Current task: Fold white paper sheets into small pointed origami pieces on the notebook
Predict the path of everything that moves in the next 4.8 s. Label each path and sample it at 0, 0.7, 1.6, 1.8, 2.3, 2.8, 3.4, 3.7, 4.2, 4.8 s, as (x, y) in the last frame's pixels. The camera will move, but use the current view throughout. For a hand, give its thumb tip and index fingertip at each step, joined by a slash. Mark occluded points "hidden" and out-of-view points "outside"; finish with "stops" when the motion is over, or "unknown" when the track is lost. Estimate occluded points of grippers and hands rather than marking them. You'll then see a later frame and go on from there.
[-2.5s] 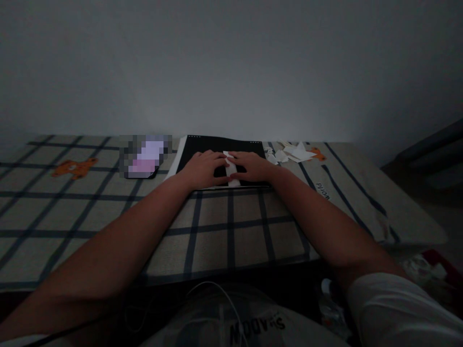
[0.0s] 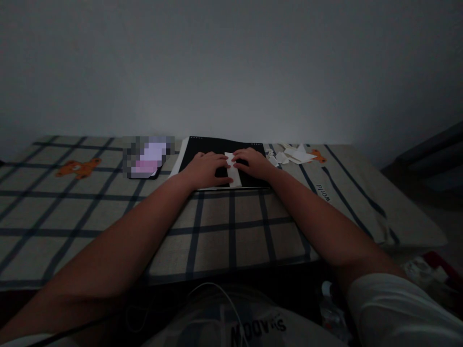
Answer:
folded white paper sheet: (232, 171) (232, 170) (233, 171) (233, 171) (233, 171) (233, 169) (230, 165) (233, 149) (225, 151) (226, 152)
left hand: (233, 181)/(230, 169) (233, 182)/(229, 169) (233, 181)/(229, 169) (233, 182)/(229, 169) (234, 189)/(230, 168) (234, 186)/(232, 167) (231, 180)/(233, 158) (223, 151)/(218, 133) (229, 154)/(220, 146) (228, 154)/(222, 153)
right hand: (235, 165)/(231, 162) (234, 165)/(231, 163) (239, 181)/(230, 162) (240, 183)/(229, 162) (242, 189)/(230, 161) (235, 164)/(236, 165) (233, 166)/(231, 160) (236, 152)/(232, 144) (232, 155)/(231, 152) (230, 156)/(234, 159)

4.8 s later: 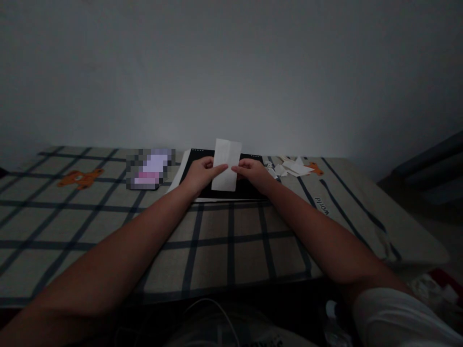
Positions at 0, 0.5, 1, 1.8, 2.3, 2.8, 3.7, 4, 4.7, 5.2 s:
folded white paper sheet: (226, 165) (228, 164) (224, 159) (221, 158) (227, 169) (227, 175) stops
left hand: (229, 166)/(223, 166) (229, 169)/(225, 166) (225, 166)/(220, 159) (225, 165)/(220, 158) (232, 172)/(229, 164) (230, 169)/(227, 171) stops
right hand: (231, 169)/(234, 171) (233, 166)/(235, 170) (230, 173)/(233, 177) (228, 181)/(234, 184) (235, 161)/(237, 166) (234, 161)/(239, 170) (233, 163)/(240, 172) (234, 161)/(240, 170) (244, 148)/(244, 161) (233, 167)/(236, 171)

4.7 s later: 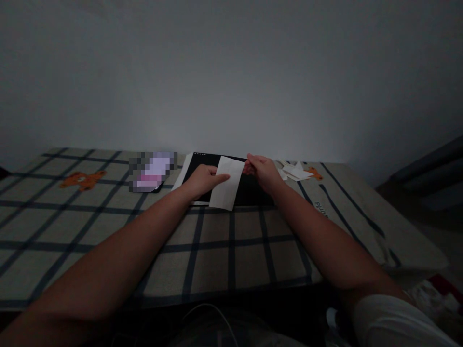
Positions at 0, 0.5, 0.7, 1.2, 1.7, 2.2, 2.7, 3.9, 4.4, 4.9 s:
folded white paper sheet: (226, 182) (226, 179) (225, 178) (227, 179) (225, 182) (225, 186) (226, 189) (226, 185) (227, 173) (230, 163)
left hand: (230, 177)/(227, 179) (229, 172)/(226, 176) (227, 171)/(225, 175) (229, 173)/(226, 176) (230, 170)/(227, 169) (229, 171)/(225, 170) (229, 170)/(225, 170) (225, 165)/(220, 166) (222, 159)/(213, 148) (225, 168)/(222, 158)
right hand: (246, 153)/(245, 166) (235, 171)/(237, 175) (234, 171)/(235, 174) (236, 168)/(236, 172) (234, 171)/(236, 174) (233, 173)/(235, 175) (233, 173)/(236, 174) (232, 174)/(232, 174) (234, 169)/(235, 171) (238, 167)/(239, 160)

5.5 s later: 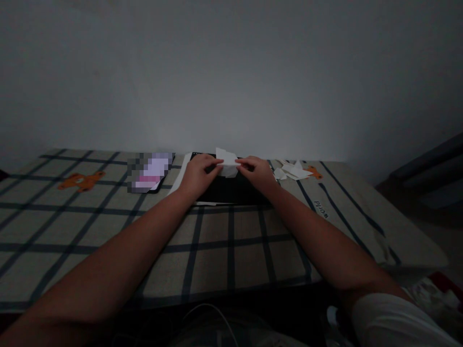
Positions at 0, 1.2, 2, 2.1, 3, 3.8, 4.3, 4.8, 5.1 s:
folded white paper sheet: (228, 163) (227, 182) (228, 169) (230, 165) (225, 175) (230, 187) (228, 185) (229, 176) (230, 170)
left hand: (222, 166)/(225, 163) (228, 171)/(224, 175) (225, 165)/(221, 168) (227, 168)/(223, 170) (221, 165)/(220, 166) (228, 173)/(226, 175) (227, 171)/(228, 175) (225, 166)/(220, 168) (220, 162)/(218, 164)
right hand: (237, 168)/(233, 163) (234, 168)/(233, 172) (236, 168)/(236, 171) (237, 165)/(238, 168) (233, 174)/(234, 177) (233, 172)/(232, 174) (235, 170)/(233, 175) (237, 164)/(236, 167) (240, 161)/(239, 163)

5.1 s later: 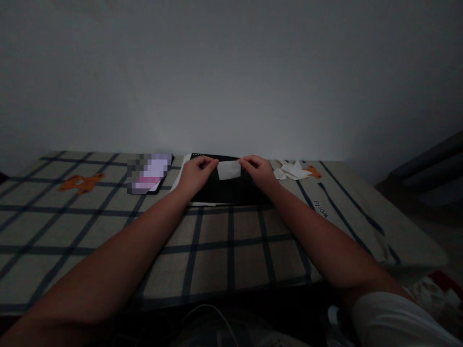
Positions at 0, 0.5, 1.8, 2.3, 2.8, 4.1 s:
folded white paper sheet: (229, 171) (227, 156) (227, 172) (229, 177) (229, 178) (221, 173)
right hand: (239, 161)/(238, 163) (238, 163)/(236, 164) (238, 164)/(237, 163) (237, 166)/(236, 166) (237, 167)/(237, 168) (228, 187)/(226, 176)

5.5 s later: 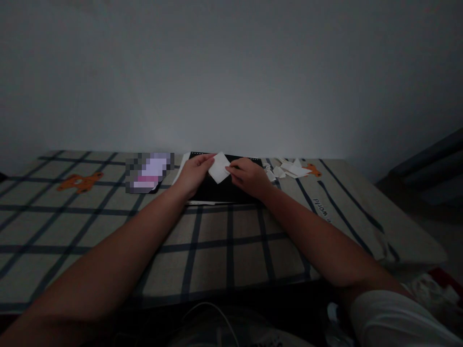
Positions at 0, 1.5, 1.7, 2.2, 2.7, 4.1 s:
folded white paper sheet: (219, 168) (225, 175) (226, 176) (227, 178) stops
left hand: (217, 160)/(218, 157) (223, 172)/(226, 165) (222, 172)/(226, 165) (227, 173)/(228, 169) (226, 170)/(225, 168) (226, 173)/(224, 172)
right hand: (232, 175)/(226, 172) (235, 168)/(233, 170) (236, 166)/(234, 168) (236, 166)/(236, 167) (233, 169)/(234, 167) (233, 170)/(234, 171)

